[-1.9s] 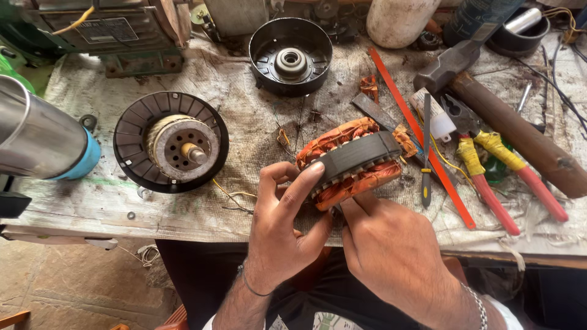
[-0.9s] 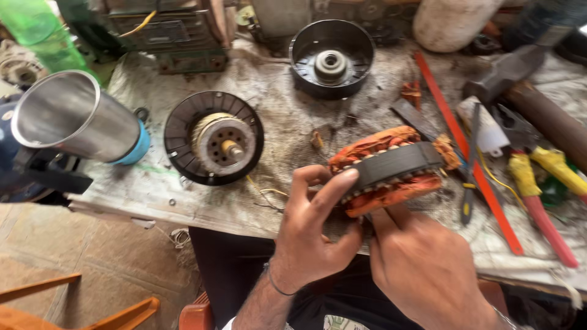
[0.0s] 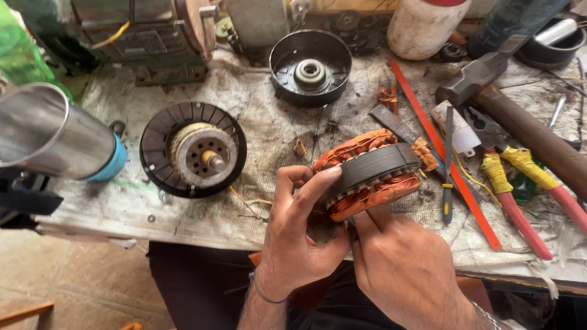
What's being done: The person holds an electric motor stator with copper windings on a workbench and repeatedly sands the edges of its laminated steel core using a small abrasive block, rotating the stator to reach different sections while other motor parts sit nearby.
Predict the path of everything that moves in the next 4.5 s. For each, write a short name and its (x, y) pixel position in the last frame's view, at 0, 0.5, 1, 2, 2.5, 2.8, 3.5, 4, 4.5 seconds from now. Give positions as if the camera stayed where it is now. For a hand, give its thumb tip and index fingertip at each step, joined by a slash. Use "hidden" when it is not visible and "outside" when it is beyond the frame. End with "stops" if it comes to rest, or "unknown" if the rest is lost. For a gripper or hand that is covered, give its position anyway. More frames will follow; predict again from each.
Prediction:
left hand: (337, 230)/(334, 166) (336, 223)/(335, 163) (339, 222)/(338, 162) (345, 227)/(342, 165) (342, 224)/(339, 164) (344, 223)/(342, 163) stops
right hand: (357, 240)/(357, 220) (358, 240)/(353, 221) (358, 238)/(354, 221) (380, 232)/(378, 221) (370, 233)/(361, 209) (369, 234)/(361, 208) (379, 235)/(376, 215) (378, 232)/(383, 228) (376, 236)/(391, 243)

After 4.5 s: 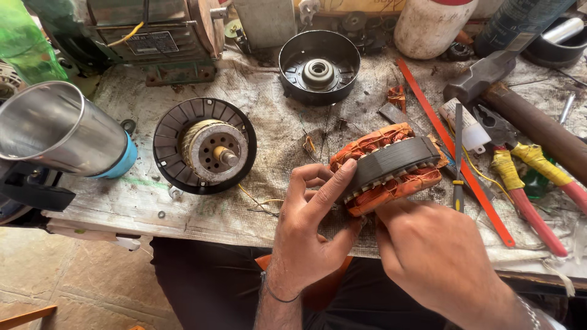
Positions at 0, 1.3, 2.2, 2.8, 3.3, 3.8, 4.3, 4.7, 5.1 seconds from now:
left hand: (354, 224)/(353, 164) (355, 223)/(350, 161) (353, 221)/(341, 157) (357, 223)/(347, 161) stops
right hand: (384, 237)/(398, 244) (389, 239)/(378, 211) (385, 239)/(387, 231) (388, 241)/(378, 208) (389, 232)/(385, 215) (387, 235)/(389, 228) (388, 232)/(383, 215) (380, 228)/(389, 224) (377, 227)/(384, 214)

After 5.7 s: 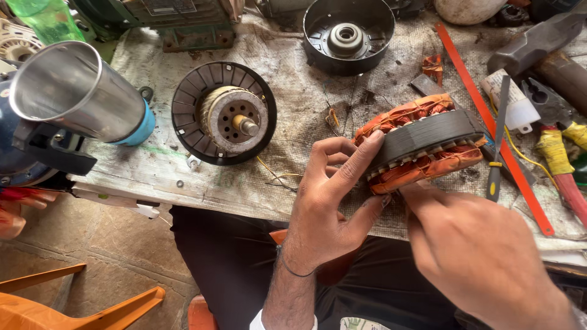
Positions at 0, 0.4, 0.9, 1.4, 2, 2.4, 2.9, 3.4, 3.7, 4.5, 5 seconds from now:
motor stator with copper windings: (419, 141) (415, 144) (415, 142) (418, 144) (418, 143) (419, 142) (418, 140) (417, 139) (415, 139) (408, 137) (401, 137)
left hand: (379, 203)/(377, 143) (377, 206)/(376, 140) (381, 205)/(376, 139) (379, 206)/(379, 141) (383, 202)/(380, 138) (380, 200)/(380, 137) (368, 191)/(381, 133) (357, 189)/(380, 131) (364, 192)/(375, 130) (362, 196)/(374, 126) (362, 194)/(354, 126)
right hand: (412, 215)/(410, 198) (414, 227)/(407, 196) (414, 214)/(412, 208) (417, 223)/(417, 208) (417, 223)/(416, 215) (421, 224)/(419, 215) (416, 217)/(417, 211) (415, 211)/(416, 207) (411, 205)/(407, 196) (419, 219)/(408, 205) (397, 208)/(393, 191)

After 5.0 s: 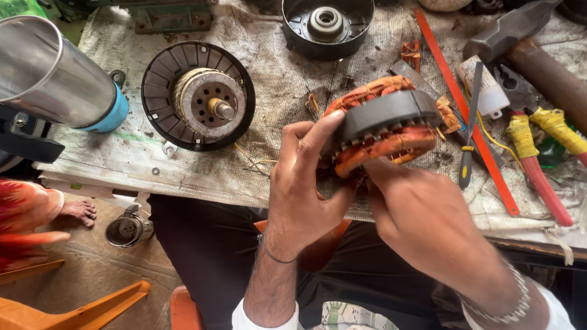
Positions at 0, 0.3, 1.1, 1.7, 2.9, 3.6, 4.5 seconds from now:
motor stator with copper windings: (381, 124) (376, 127) (375, 129) (377, 128) (376, 129) (388, 124) (391, 130)
left hand: (343, 181)/(335, 113) (346, 180)/(330, 115) (341, 177)/(329, 119) (340, 178)/(330, 115) (343, 177)/(341, 116) (343, 179)/(355, 115) (353, 181)/(353, 129)
right hand: (377, 194)/(374, 178) (371, 196)/(363, 180) (375, 197)/(369, 188) (372, 193)/(370, 186) (372, 200)/(369, 187) (385, 195)/(383, 184) (388, 200)/(381, 184)

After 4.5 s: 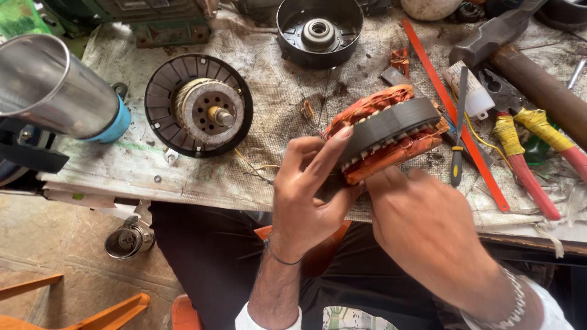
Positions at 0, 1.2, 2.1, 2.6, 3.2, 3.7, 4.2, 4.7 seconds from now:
left hand: (350, 184)/(348, 133) (362, 187)/(338, 126) (356, 185)/(335, 122) (350, 181)/(344, 120) (348, 181)/(338, 120) (344, 184)/(340, 122) (343, 180)/(331, 118) (351, 189)/(341, 122)
right hand: (385, 201)/(378, 186) (381, 206)/(395, 215) (380, 203)/(379, 200) (385, 197)/(379, 181) (382, 198)/(379, 192) (380, 196)/(377, 185) (375, 199)/(374, 192) (370, 196)/(366, 185)

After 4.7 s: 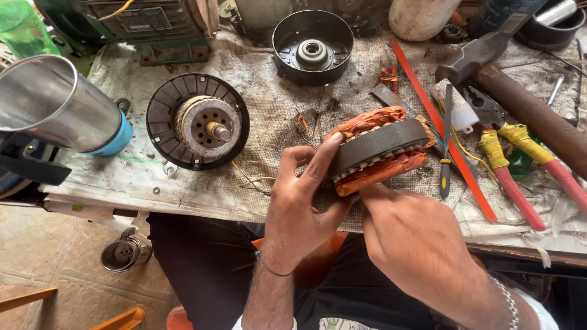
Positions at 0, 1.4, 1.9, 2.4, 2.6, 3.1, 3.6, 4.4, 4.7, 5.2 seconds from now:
right hand: (365, 208)/(360, 197) (377, 212)/(370, 195) (368, 210)/(359, 186) (369, 208)/(363, 195) (367, 206)/(371, 204) (369, 212)/(368, 193) (370, 217)/(376, 218) (383, 214)/(376, 204) (378, 219)/(379, 219) (370, 215)/(373, 208)

